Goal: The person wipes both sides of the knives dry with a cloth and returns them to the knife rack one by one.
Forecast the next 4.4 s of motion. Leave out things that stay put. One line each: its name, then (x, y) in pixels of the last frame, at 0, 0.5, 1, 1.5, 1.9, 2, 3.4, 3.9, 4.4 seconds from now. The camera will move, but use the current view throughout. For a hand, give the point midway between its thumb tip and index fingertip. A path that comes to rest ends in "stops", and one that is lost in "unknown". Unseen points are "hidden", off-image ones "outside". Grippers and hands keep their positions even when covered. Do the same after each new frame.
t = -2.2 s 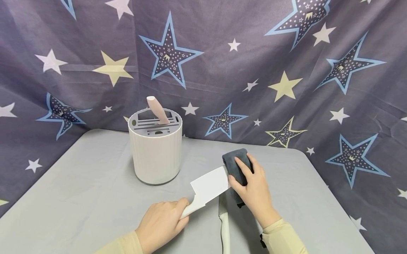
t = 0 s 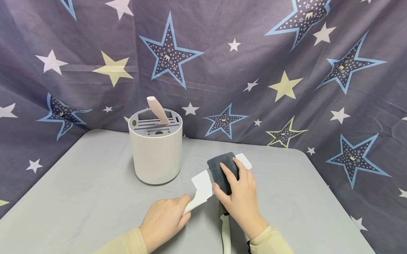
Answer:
dark gray folded cloth: (225, 175) (217, 179) (211, 181) (207, 183) (206, 185) (206, 185) (225, 174) (235, 170) (242, 167)
right hand: (213, 174) (206, 179) (201, 183) (198, 187) (197, 190) (198, 189) (216, 175) (225, 167) (234, 163)

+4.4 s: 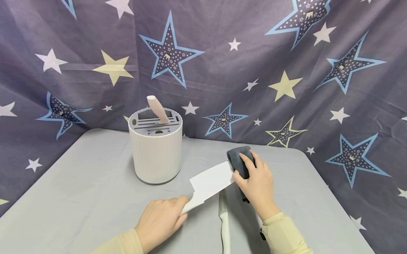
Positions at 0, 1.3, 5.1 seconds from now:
white cleaver knife: (211, 181) (212, 177) (220, 172)
dark gray folded cloth: (242, 167) (255, 174) hidden
right hand: (234, 162) (253, 161) unknown

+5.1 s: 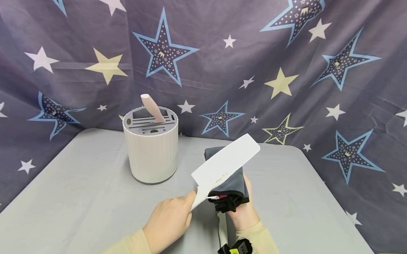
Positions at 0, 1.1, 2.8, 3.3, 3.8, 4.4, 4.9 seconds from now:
dark gray folded cloth: hidden (217, 189) (241, 177) (251, 174) (261, 172) (254, 173) (249, 176)

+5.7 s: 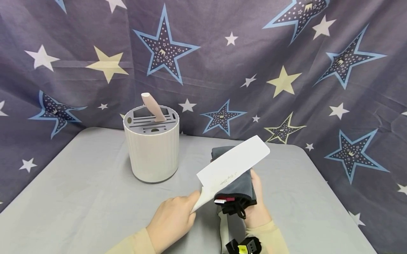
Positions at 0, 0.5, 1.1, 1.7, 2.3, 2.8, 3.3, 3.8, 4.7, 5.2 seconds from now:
white cleaver knife: (223, 170) (225, 168) (225, 168) (223, 167) (218, 161) (212, 154) (210, 157) (210, 154) (206, 152) (203, 152)
dark gray folded cloth: (235, 182) (228, 186) (222, 189) (218, 191) (219, 189) (222, 184) (223, 182) (221, 180) (212, 184) (210, 186)
left hand: (186, 208) (187, 206) (189, 202) (188, 205) (192, 201) (197, 192) (196, 189) (197, 187) (196, 183) (199, 183)
right hand: (233, 161) (225, 165) (223, 183) (223, 181) (212, 167) (218, 162) (222, 160) (220, 158) (210, 160) (206, 161)

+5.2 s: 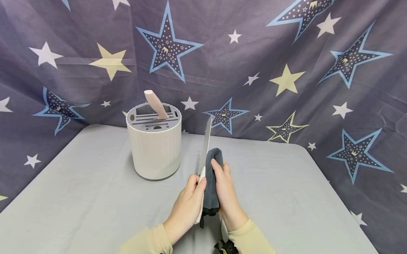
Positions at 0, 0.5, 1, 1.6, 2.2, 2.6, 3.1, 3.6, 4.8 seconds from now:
white cleaver knife: (205, 150) (204, 148) (202, 143) (202, 141) (205, 142) (210, 145) (209, 145) (213, 141) (209, 143)
dark gray folded cloth: (212, 183) (209, 186) (206, 191) (205, 193) (209, 190) (213, 187) (214, 183) (216, 184) (221, 183)
left hand: (200, 180) (199, 179) (197, 174) (196, 172) (199, 175) (205, 180) (205, 179) (205, 177) (192, 169)
right hand: (208, 159) (206, 165) (203, 168) (202, 169) (205, 166) (208, 165) (213, 162) (219, 162) (226, 161)

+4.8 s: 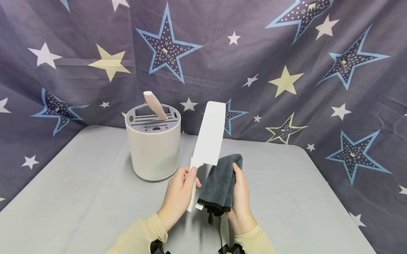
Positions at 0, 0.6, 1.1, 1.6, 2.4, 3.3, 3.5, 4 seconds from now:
white cleaver knife: (208, 145) (212, 144) (208, 145) (206, 148) (210, 151) (206, 147) (203, 144) (199, 142)
dark gray folded cloth: (220, 184) (219, 184) (219, 184) (216, 183) (211, 184) (207, 190) (206, 192) (202, 197)
left hand: (192, 170) (199, 175) (200, 173) (202, 172) (202, 173) (198, 167) (197, 166) (194, 162)
right hand: (225, 162) (224, 162) (224, 162) (218, 162) (209, 162) (206, 167) (205, 169) (202, 174)

